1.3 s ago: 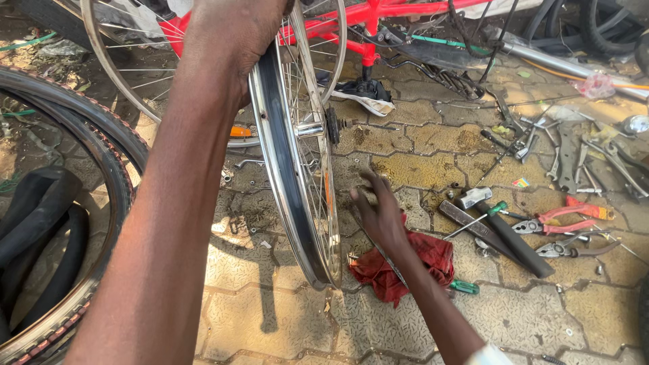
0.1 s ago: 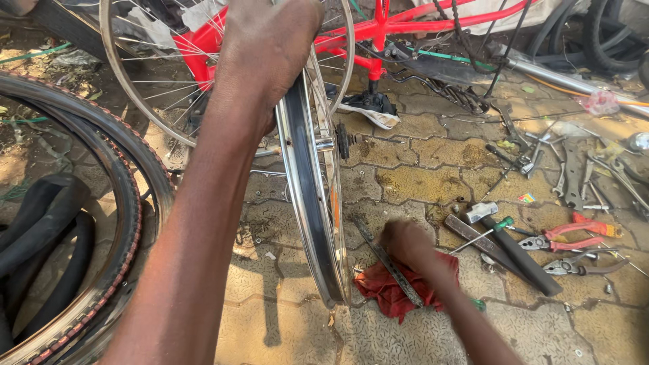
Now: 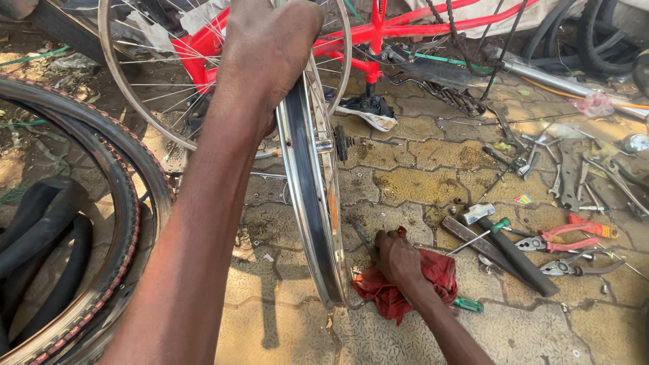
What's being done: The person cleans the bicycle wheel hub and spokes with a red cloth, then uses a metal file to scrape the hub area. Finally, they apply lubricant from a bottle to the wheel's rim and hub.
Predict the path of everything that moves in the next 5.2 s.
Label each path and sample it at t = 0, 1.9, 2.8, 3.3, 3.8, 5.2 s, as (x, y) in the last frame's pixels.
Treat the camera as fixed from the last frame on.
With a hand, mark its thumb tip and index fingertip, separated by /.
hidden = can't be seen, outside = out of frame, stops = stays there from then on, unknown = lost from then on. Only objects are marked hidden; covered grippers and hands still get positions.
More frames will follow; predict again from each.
silver spoked bicycle wheel with sprocket: (320, 146) (315, 137) (325, 133) (318, 135) (300, 144) (326, 232)
long flat metal file: (380, 259) (346, 169) (364, 237) (364, 245) (390, 228) (377, 253)
left hand: (308, 28)/(303, 49) (329, 35)/(322, 56) (343, 20)/(334, 46) (326, 16)/(313, 45) (258, 56)/(261, 43) (298, 238)/(281, 212)
right hand: (377, 246)/(386, 248) (360, 170)/(357, 157) (366, 219)/(363, 218) (360, 222)/(361, 226) (398, 224)/(389, 225) (370, 237)/(372, 219)

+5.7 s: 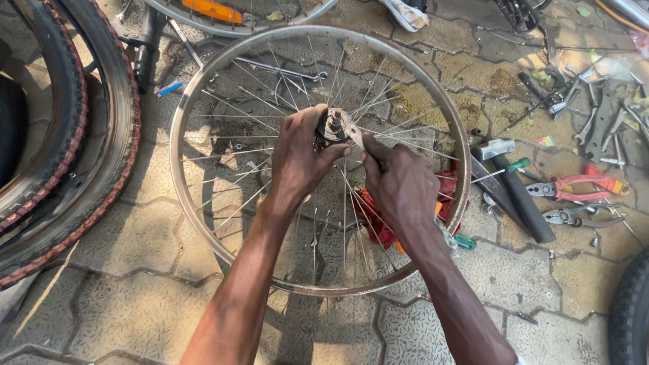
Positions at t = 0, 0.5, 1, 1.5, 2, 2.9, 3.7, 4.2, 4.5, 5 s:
long flat metal file: (401, 182) (401, 180) (398, 167) (373, 167) (384, 167) (343, 142) (393, 163) (423, 122) (456, 102) (403, 106)
left hand: (355, 152)/(326, 108) (349, 152)/(319, 105) (340, 142)/(311, 109) (333, 143)/(311, 108) (337, 143)/(307, 117) (336, 139)/(306, 115) (329, 141)/(310, 109) (345, 136)/(312, 109) (344, 135)/(316, 108) (347, 133)/(311, 104)
right hand: (371, 154)/(374, 141) (363, 140)/(369, 142) (357, 133)/(359, 130) (341, 144)/(340, 128) (345, 135)/(349, 116) (341, 132)/(348, 108) (351, 141)/(334, 125) (369, 115)/(351, 110) (400, 101)/(375, 95) (384, 114)/(361, 112)

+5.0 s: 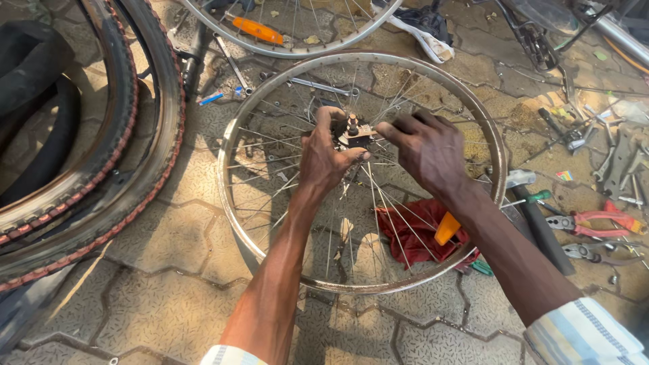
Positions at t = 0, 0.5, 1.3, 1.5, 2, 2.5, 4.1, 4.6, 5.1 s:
silver spoked bicycle wheel with sprocket: (356, 155) (360, 155) (354, 157) (346, 154) (328, 136) (409, 90) hidden hidden (428, 45)
long flat metal file: (431, 127) (487, 134) (473, 329) stops
red cloth: (420, 231) (420, 231) (420, 231) (420, 231) (439, 220) (471, 193) (425, 123) (411, 142) (410, 118)
left hand: (374, 149)/(341, 121) (376, 153)/(347, 125) (204, 209)/(178, 222) (226, 209)/(234, 208) outside/(82, 2) outside unknown
right hand: (409, 133)/(388, 131) (463, 100)/(444, 100) (511, 215)/(470, 210) (491, 226)/(458, 218) (424, 238)/(427, 227) (500, 157)/(491, 149) (439, 92)/(442, 106) (426, 76)/(435, 80) (434, 65)/(435, 62)

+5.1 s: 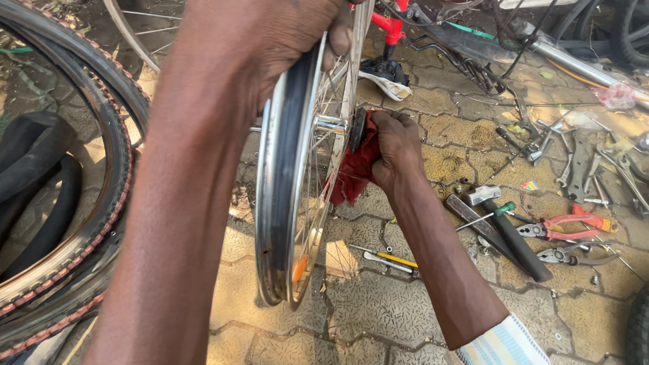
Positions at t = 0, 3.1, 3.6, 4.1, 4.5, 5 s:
silver spoked bicycle wheel with sprocket: (320, 124) hidden hidden (317, 117) (307, 119) (313, 119)
long flat metal file: (453, 353) (453, 353) (453, 353) (453, 353) (456, 325) (460, 292)
red cloth: (357, 164) (357, 179) (383, 167) (385, 222) stops
right hand: (375, 117)/(378, 114) (369, 119)/(380, 106) (429, 136)/(439, 123) (386, 189)/(380, 185) (454, 267)/(461, 261) (437, 214)/(436, 204)

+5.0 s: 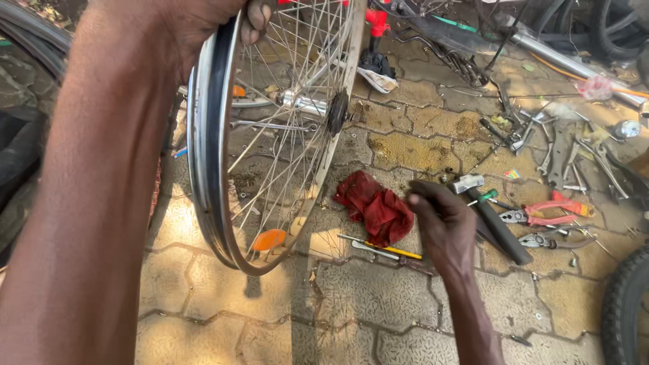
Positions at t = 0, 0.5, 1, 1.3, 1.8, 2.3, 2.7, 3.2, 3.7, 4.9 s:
silver spoked bicycle wheel with sprocket: (291, 105) (296, 107) (302, 94) (303, 96) (304, 99) (303, 98) (300, 102) (304, 102) (304, 100) (307, 96)
long flat metal file: (440, 274) (399, 200) (371, 173) (416, 153) (426, 146) (436, 140) (444, 135) (445, 139) (442, 134) (404, 177)
right hand: (418, 201)/(416, 192) (380, 229)/(381, 230) (382, 146)/(383, 118) (374, 120)/(364, 94) (390, 109)/(361, 91) (392, 110)/(364, 95) (382, 110)/(360, 96) (378, 107)/(364, 99) (386, 112)/(360, 97) (398, 104)/(401, 101)

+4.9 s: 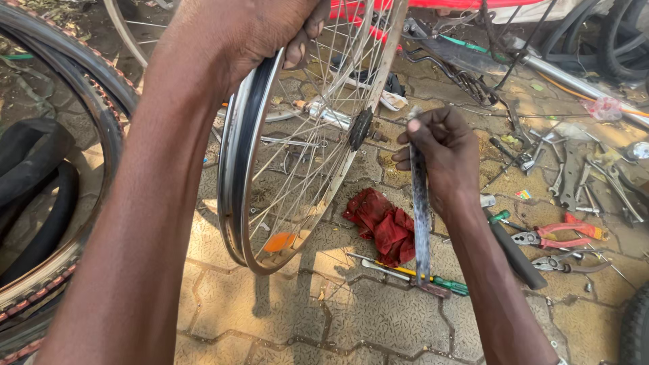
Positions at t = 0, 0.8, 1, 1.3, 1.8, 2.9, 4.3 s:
silver spoked bicycle wheel with sprocket: (328, 117) (324, 123) (325, 127) (313, 113) (328, 116) stops
long flat metal file: (420, 198) (445, 202) (437, 201) (424, 199) (439, 179) (481, 68) (439, 110)
left hand: outside/(319, 32) outside/(328, 47) outside/(328, 48) outside/(337, 24) (313, 3)/(303, 46) outside/(277, 48) outside/(267, 42)
right hand: (412, 124)/(414, 122) (382, 118)/(383, 117) (374, 134)/(373, 133) (372, 120)/(372, 113) (444, 150)/(434, 123) (388, 100)/(395, 95) (375, 128)/(380, 126)

